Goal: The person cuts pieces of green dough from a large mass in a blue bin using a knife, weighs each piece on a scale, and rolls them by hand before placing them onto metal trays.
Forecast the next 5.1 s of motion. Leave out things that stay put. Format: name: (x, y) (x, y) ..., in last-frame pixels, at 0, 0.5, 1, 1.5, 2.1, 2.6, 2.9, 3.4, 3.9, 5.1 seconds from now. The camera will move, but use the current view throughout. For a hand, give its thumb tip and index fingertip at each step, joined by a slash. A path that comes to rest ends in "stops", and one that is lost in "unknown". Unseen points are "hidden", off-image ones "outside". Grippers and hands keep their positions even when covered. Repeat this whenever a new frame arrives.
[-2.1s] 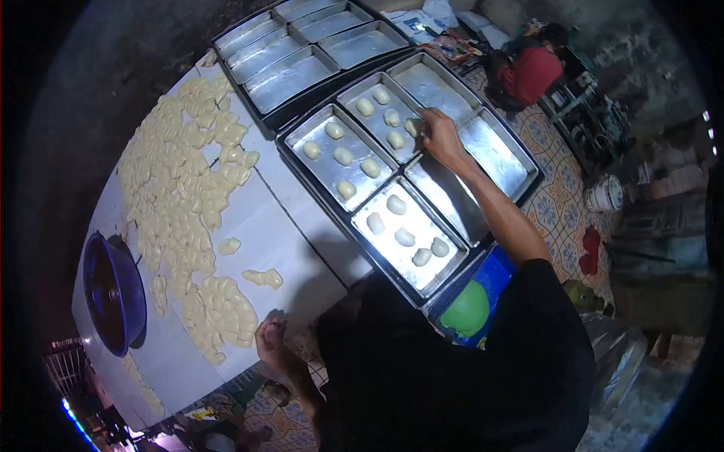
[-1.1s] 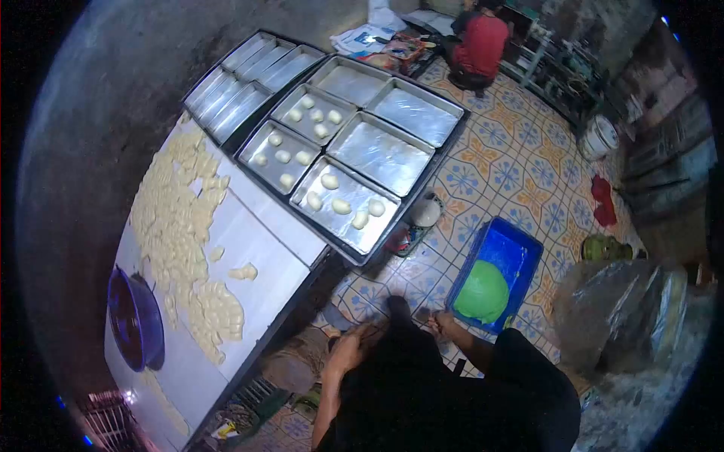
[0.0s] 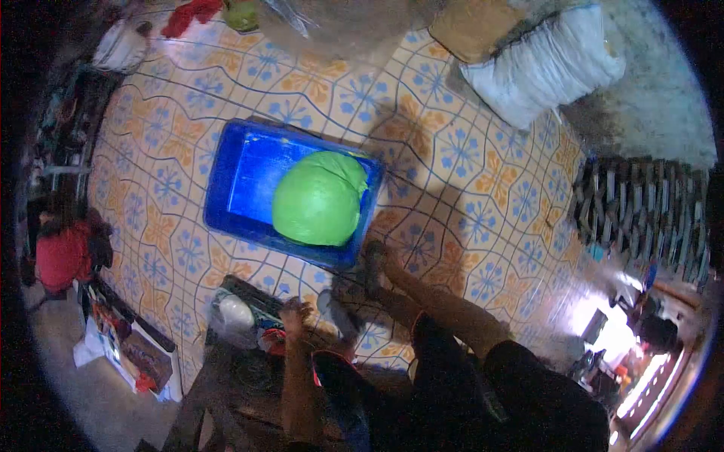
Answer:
blue plastic bin: (294, 194) (291, 191) (331, 200) (516, 261) (567, 301) (570, 312) (568, 314) stops
large green dough mass: (320, 199) (319, 197) (346, 201) (516, 271) (563, 310) (568, 323) (566, 326) stops
left hand: (291, 299)/(300, 298) (271, 248)/(275, 248) (296, 254)/(295, 251) (495, 285)/(493, 283) (585, 271)/(588, 257) (591, 289)/(594, 283) (590, 290)/(593, 284) (601, 294)/(598, 292) (623, 272)/(622, 270) (611, 305)/(610, 301)
right hand: (371, 257)/(371, 249) (351, 222)/(361, 213) (399, 219)/(403, 221) (529, 306)/(529, 308) (549, 340)/(547, 345) (554, 351)/(551, 358) (559, 346)/(555, 357) (586, 319)/(582, 326) stops

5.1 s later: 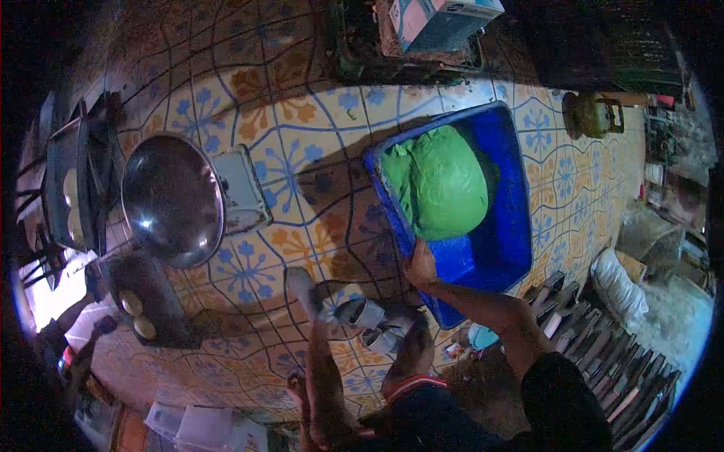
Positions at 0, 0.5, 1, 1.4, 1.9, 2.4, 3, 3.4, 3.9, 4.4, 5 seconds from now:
left hand: (297, 372)/(294, 368) (245, 314)/(241, 312) (258, 297)/(252, 294) (247, 283)/(239, 277) (197, 287)/(184, 280) (174, 333)/(160, 327) (162, 310)/(143, 305) (159, 302)/(137, 300) (157, 233)/(142, 226) (163, 217)/(147, 206) (155, 224)/(147, 213)
right hand: (410, 261)/(418, 237) (404, 264)/(420, 243) (397, 262)/(419, 241) (394, 266)/(419, 242) (395, 264)/(419, 246) (402, 252)/(424, 238) (403, 234)/(412, 209) (401, 215)/(403, 203) (219, 316)/(202, 287) (187, 201)/(166, 196) (199, 201)/(177, 194)

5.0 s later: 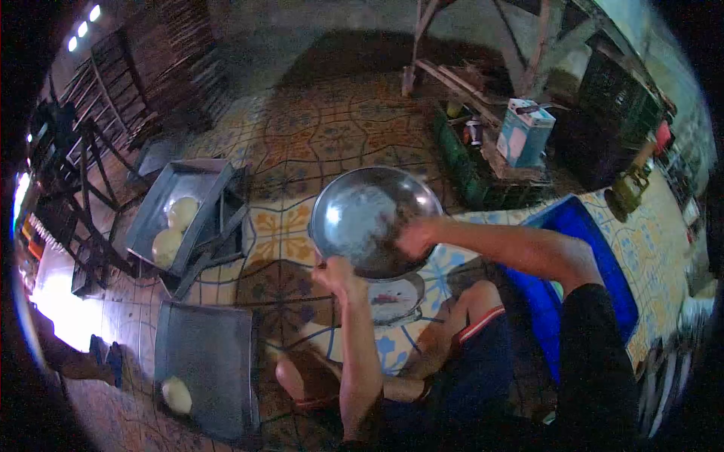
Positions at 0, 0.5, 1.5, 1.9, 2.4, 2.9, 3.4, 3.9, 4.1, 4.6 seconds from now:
blue plastic bin: (571, 285) (571, 285) (556, 313) stops
long knife with dark handle: (531, 108) (531, 108) (531, 108) (531, 108) (531, 108) (531, 108) (538, 110) (601, 247) (599, 283) (575, 287)
left hand: (322, 255)/(315, 242) (324, 243)/(329, 247) (518, 280)/(511, 271) (549, 305)/(531, 295) (507, 267)/(488, 256) (511, 193)/(492, 176) (501, 281)/(501, 288) (546, 301)/(546, 301) (571, 299)/(572, 279) (544, 285)/(546, 267)
right hand: (393, 238)/(371, 227) (457, 250)/(432, 242) (540, 313)/(538, 301) (526, 268)/(520, 260) (566, 185)/(548, 175) (527, 245)/(510, 220) (528, 107)/(524, 109) (604, 267)/(590, 267) (600, 306)/(593, 306) (581, 312)/(586, 295)

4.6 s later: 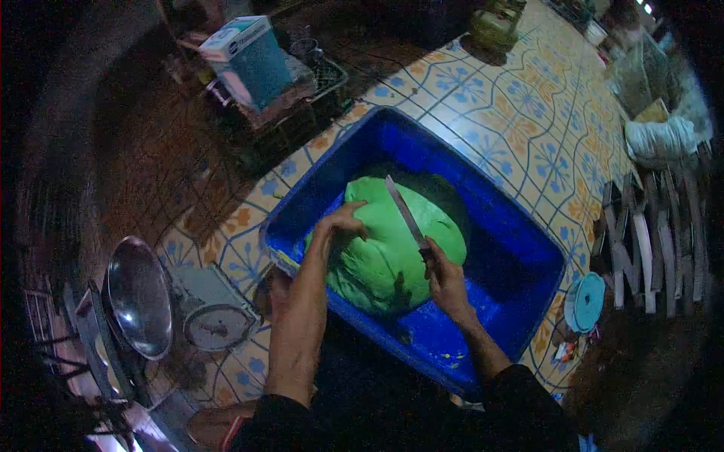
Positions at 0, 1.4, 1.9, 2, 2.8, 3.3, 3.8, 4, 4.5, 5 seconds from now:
long knife with dark handle: (412, 226) (366, 336) (328, 291) (332, 291) (412, 267) (378, 263) (341, 285) (338, 291) (398, 271) (433, 251)
green dough portion: hidden (231, 280) (132, 294) (136, 295) (149, 320) stops
small green dough piece: hidden hidden hidden hidden hidden hidden (165, 304) (139, 297) stops
left hand: (367, 237)/(369, 203) (194, 340)/(165, 301) (126, 316)/(104, 283) (136, 325)/(115, 299) (380, 306)/(382, 288) (393, 288)/(387, 278) (158, 336)/(139, 318) (121, 306)/(121, 304) (313, 338)/(316, 326) (399, 255)/(399, 246)
right hand: (432, 264)/(430, 237) (399, 352)/(385, 336) (354, 316)/(352, 289) (356, 318)/(357, 291) (420, 296)/(423, 272) (421, 307)/(410, 289) (371, 312)/(366, 291) (368, 308)/(363, 287) (417, 297)/(418, 273) (445, 278)/(449, 256)

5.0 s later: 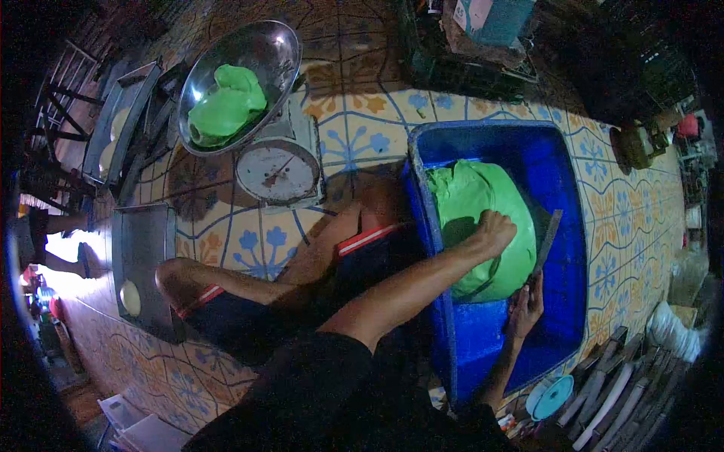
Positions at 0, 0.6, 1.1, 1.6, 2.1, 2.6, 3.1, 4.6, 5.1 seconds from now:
long knife with dark handle: (542, 255) (507, 244) (474, 234) (508, 237) (497, 253) stops
green dough portion: (223, 113) (223, 113) (223, 113) (223, 113) (223, 113) (215, 98) (243, 93) (257, 264) (267, 283)
small green dough piece: hidden (515, 152) (213, 85) hidden hidden hidden hidden hidden hidden
left hand: (496, 240)/(500, 232) (511, 216)/(510, 156) (149, 127)/(138, 125) (428, 263)/(422, 253) (473, 273)/(490, 242) (221, 128)/(213, 122) (204, 141)/(178, 137) (219, 255)/(235, 249) (229, 267)/(246, 256)
right hand: (528, 284)/(537, 270) (471, 285)/(477, 265) (463, 273)/(470, 253) (488, 276)/(499, 258) (504, 275)/(518, 258) (216, 138)/(200, 124) (221, 68)/(228, 68) (239, 254)/(252, 241) (255, 237)/(272, 231)

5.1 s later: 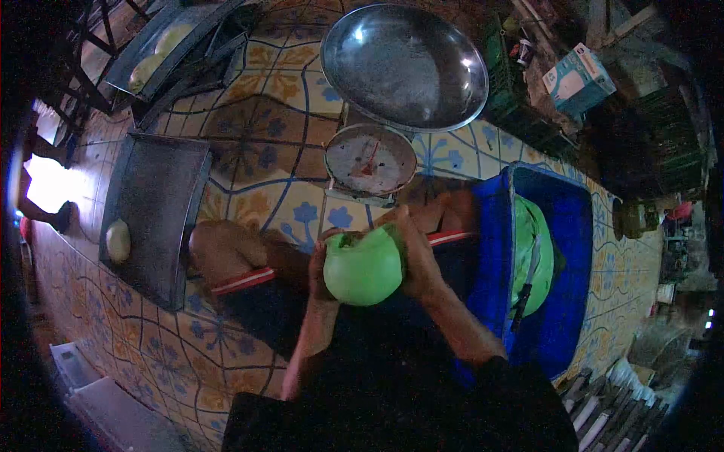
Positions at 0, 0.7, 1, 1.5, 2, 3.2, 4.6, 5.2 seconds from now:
green dough portion: (364, 267) (378, 273) (377, 299) (371, 261) (378, 309) (372, 250) (188, 165) (188, 165)
left hand: (315, 239)/(337, 232) (362, 248)/(333, 218) (380, 336)/(363, 223) (446, 269)/(431, 236) (429, 301)/(427, 282) (309, 235)/(294, 199) (128, 246)/(125, 229) (422, 244)/(388, 203)
right hand: (400, 215)/(392, 214) (378, 257)/(381, 252) (369, 272)/(375, 257) (501, 201)/(493, 211) (643, 269)/(632, 265) (357, 235)/(363, 224) (159, 184)/(164, 153) (443, 307)/(428, 292)

